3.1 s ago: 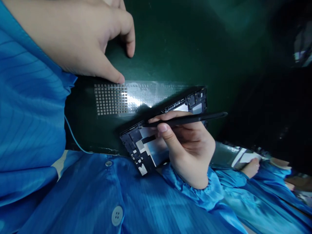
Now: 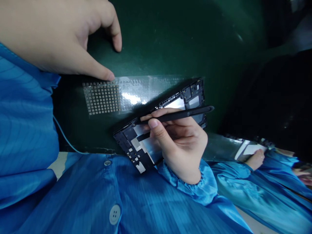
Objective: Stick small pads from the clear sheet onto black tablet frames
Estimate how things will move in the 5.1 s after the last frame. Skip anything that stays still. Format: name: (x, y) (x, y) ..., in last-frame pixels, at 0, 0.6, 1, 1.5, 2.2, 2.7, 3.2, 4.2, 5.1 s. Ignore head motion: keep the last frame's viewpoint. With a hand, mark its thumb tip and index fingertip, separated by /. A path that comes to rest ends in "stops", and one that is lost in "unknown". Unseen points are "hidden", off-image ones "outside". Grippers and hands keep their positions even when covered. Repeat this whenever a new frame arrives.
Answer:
black tweezers: (175, 116) (175, 126) (143, 44) (173, 32) (187, 132) (146, 50) (244, 70) (146, 58) (237, 92)
left hand: (113, 82)/(109, 44) (134, 68)/(114, 48) (126, 75)/(117, 54) (135, 63)/(115, 51) (129, 70)/(112, 45) (135, 86)/(116, 52) (127, 61)/(114, 50) (127, 84)/(113, 53) (120, 72)/(105, 49)
right hand: (147, 120)/(152, 115) (147, 130)/(148, 123) (111, 74)/(118, 65) (137, 64)/(142, 61) (149, 127)/(155, 117) (111, 82)/(120, 73) (197, 77)/(202, 75) (116, 82)/(118, 76) (195, 93)/(197, 89)

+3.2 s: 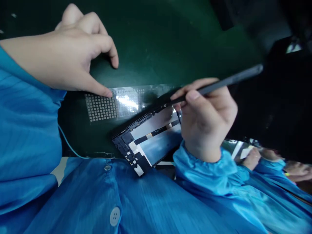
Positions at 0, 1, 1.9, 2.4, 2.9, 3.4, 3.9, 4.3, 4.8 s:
black tweezers: (214, 86) (139, 75) (215, 101) (141, 76) (238, 103) (237, 138) (245, 162) (205, 159) (218, 145)
black tablet frame: (155, 133) (155, 133) (155, 133) (155, 133) (155, 133) (160, 124) (160, 122) (187, 119) outside
left hand: (124, 80)/(113, 65) (125, 94)/(112, 68) (118, 86)/(105, 64) (119, 97)/(110, 64) (143, 96)/(125, 61) (149, 145)/(141, 108) (156, 144)/(148, 109) (216, 136)/(228, 102) outside
right hand: (182, 90)/(185, 88) (115, 95)/(117, 88) (183, 102)/(184, 98) (114, 99)/(119, 91) (222, 102)/(218, 104) (213, 133)/(214, 131) (221, 148)/(220, 150) (199, 149)/(198, 134) unknown

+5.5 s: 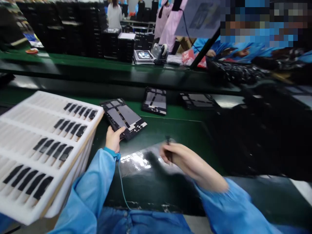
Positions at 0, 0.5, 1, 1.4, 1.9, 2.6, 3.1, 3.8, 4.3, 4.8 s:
black tweezers: (169, 150) (209, 176) (145, 155) (157, 155) (172, 178) (148, 155) (178, 177) (148, 157) (189, 163) (168, 157)
black tablet frame: (124, 119) (177, 190) (170, 186) stops
left hand: (124, 122)/(124, 122) (158, 173)/(154, 164) (134, 165)/(133, 160) (138, 163)/(132, 159) (140, 163)/(132, 157) (137, 165)/(131, 156) (138, 164)/(132, 157) (141, 165)/(132, 158) (137, 165)/(131, 156) unknown
right hand: (161, 140)/(161, 156) (193, 179)/(190, 172) (139, 165)/(138, 162) (151, 164)/(150, 161) (161, 184)/(159, 175) (142, 166)/(142, 164) (165, 181)/(163, 174) (140, 168)/(139, 165) (179, 162)/(180, 161) (157, 165)/(155, 162)

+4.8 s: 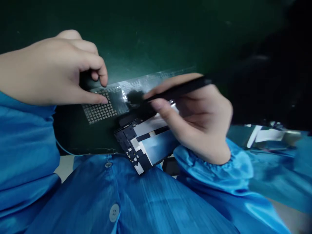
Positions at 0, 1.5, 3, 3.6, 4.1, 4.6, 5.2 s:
black tweezers: (195, 84) (214, 85) (240, 146) (185, 180) outside outside outside
black tablet frame: (157, 131) (157, 131) (151, 123) (160, 134) outside outside outside
black tablet frame: hidden hidden hidden outside outside outside (165, 128)
right hand: (153, 103)/(150, 96) (157, 103)/(157, 97) (211, 140)/(220, 137) (172, 180)/(178, 162) outside unknown

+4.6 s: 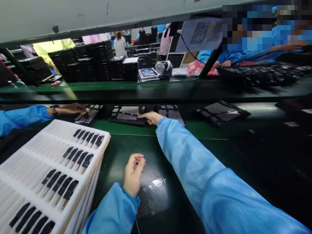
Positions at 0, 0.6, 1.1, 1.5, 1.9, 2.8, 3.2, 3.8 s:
black tweezers: (224, 144) outside (149, 180) (149, 181) (190, 229) (151, 181) (183, 202) (181, 207)
black tablet frame: (128, 115) outside outside stops
left hand: (141, 155)/(141, 153) (195, 231)/(189, 226) (142, 195)/(140, 181) (142, 190)/(138, 177) (146, 195)/(137, 176) (149, 194)/(140, 176) (147, 191)/(139, 176) (147, 190)/(139, 175)
right hand: (135, 114)/(138, 114) outside (141, 197)/(141, 186) (142, 198)/(144, 188) (178, 232)/(176, 225) (144, 199)/(145, 193) (171, 204)/(170, 202) (163, 214)/(162, 208)

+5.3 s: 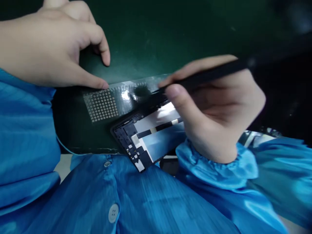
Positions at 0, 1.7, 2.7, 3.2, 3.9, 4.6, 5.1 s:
black tweezers: (232, 67) (237, 71) (244, 129) (246, 137) (223, 136) (254, 100) hidden
black tablet frame: (156, 127) (156, 127) hidden hidden (213, 100) outside outside
right hand: (158, 90)/(161, 84) (162, 92)/(163, 85) (226, 125)/(225, 125) (214, 133)/(222, 131) (218, 127)/(231, 104) unknown

